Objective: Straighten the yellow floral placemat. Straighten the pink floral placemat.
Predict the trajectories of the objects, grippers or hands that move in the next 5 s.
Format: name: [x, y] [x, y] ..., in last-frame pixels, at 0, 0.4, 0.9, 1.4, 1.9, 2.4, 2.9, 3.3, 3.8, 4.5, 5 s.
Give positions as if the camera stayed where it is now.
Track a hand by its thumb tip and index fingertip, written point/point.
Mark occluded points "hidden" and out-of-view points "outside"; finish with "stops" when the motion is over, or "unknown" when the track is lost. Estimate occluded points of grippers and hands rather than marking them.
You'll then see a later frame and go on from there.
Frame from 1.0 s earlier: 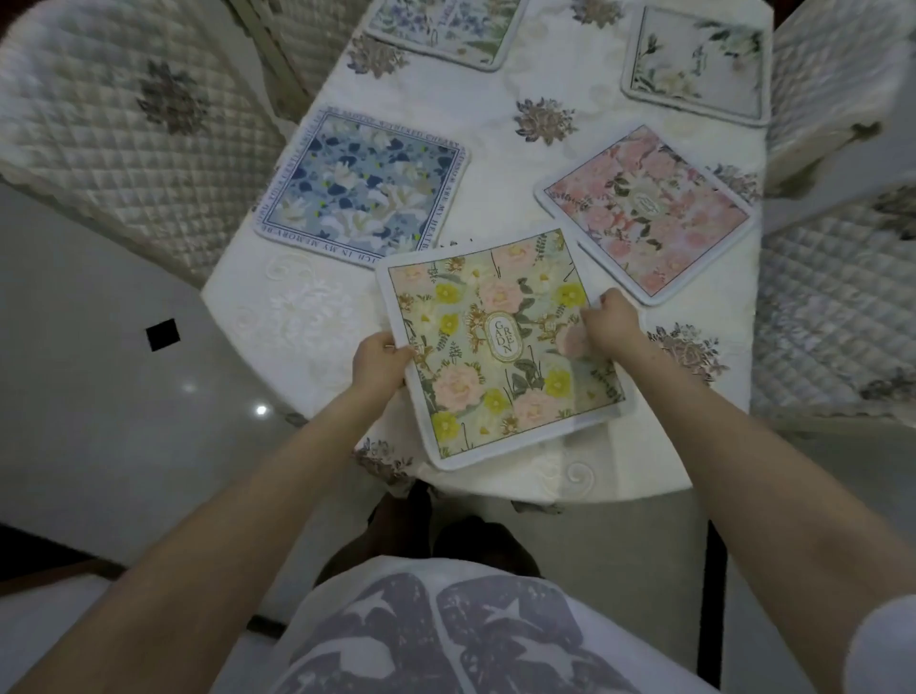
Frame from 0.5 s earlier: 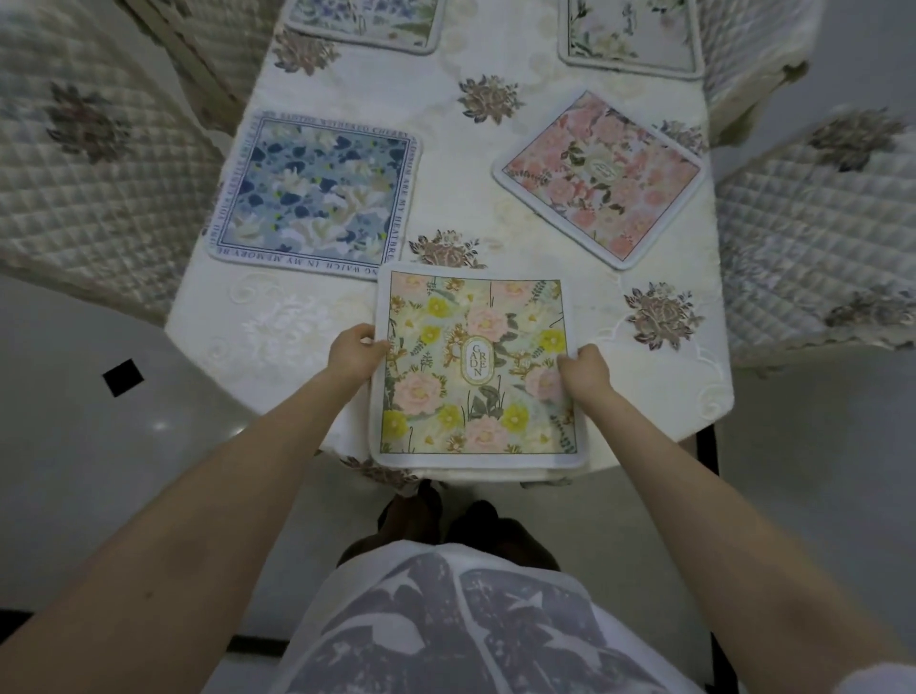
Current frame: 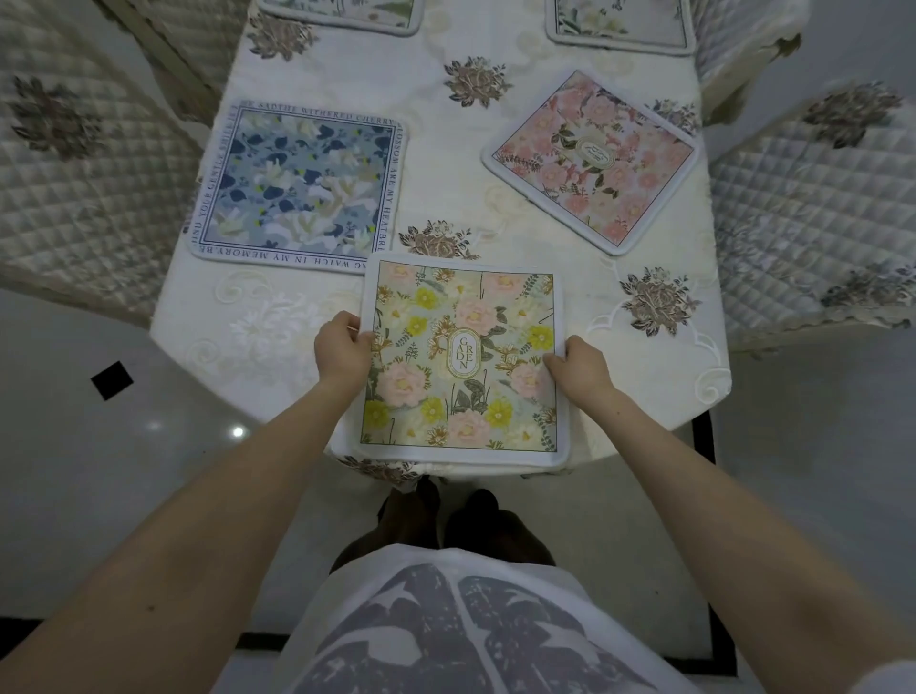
left hand: [367, 331]/[363, 333] [368, 330]/[363, 334] [385, 345]/[373, 348] [424, 364]/[416, 313] [433, 387]/[425, 333] [486, 312]/[487, 276] [644, 412]/[635, 364] [724, 392]/[718, 347] [733, 290]/[708, 265] [741, 222]/[692, 210] [778, 240]/[735, 227]
right hand: [547, 350]/[564, 359] [548, 352]/[563, 359] [558, 354]/[575, 360] [518, 368]/[531, 322] [502, 393]/[515, 337] [563, 320]/[581, 291] [723, 435]/[740, 396] [803, 420]/[812, 382] [785, 289]/[783, 254] [770, 179]/[746, 150] [796, 179]/[766, 153]

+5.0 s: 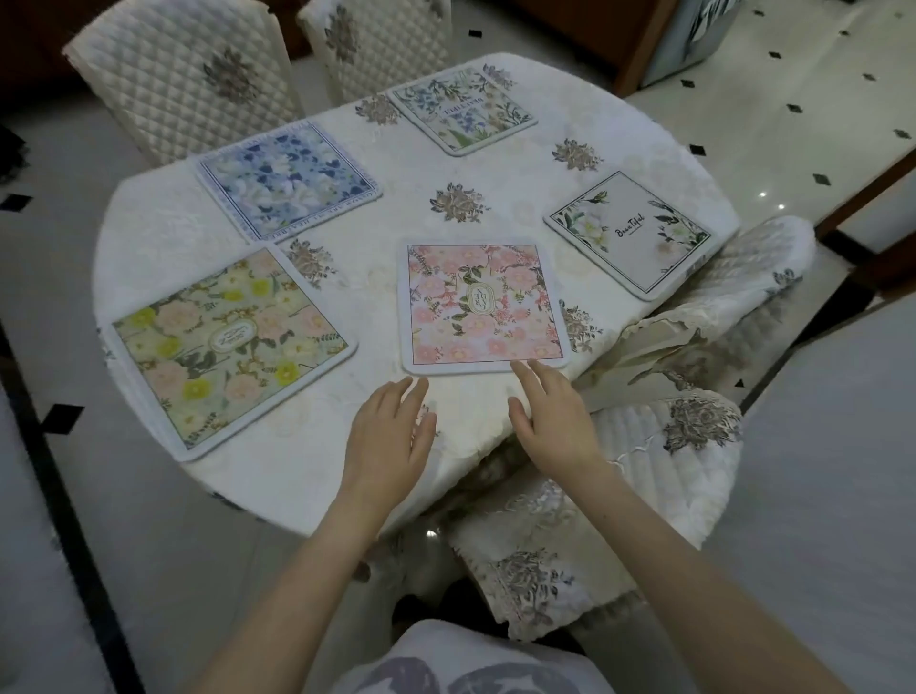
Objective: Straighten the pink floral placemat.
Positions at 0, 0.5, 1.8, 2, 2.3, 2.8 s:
pink floral placemat: [482, 301] [482, 301] [483, 311] [481, 324] stops
left hand: [426, 413]/[419, 382] [451, 347]/[436, 323] [442, 366]/[432, 367] [454, 395]/[444, 396] [454, 403]/[447, 403] [448, 397]/[445, 405]
right hand: [514, 397]/[518, 361] [537, 325]/[537, 298] [554, 280]/[547, 270] [550, 283]/[540, 279] [547, 295]/[540, 290] [547, 297]/[546, 292]

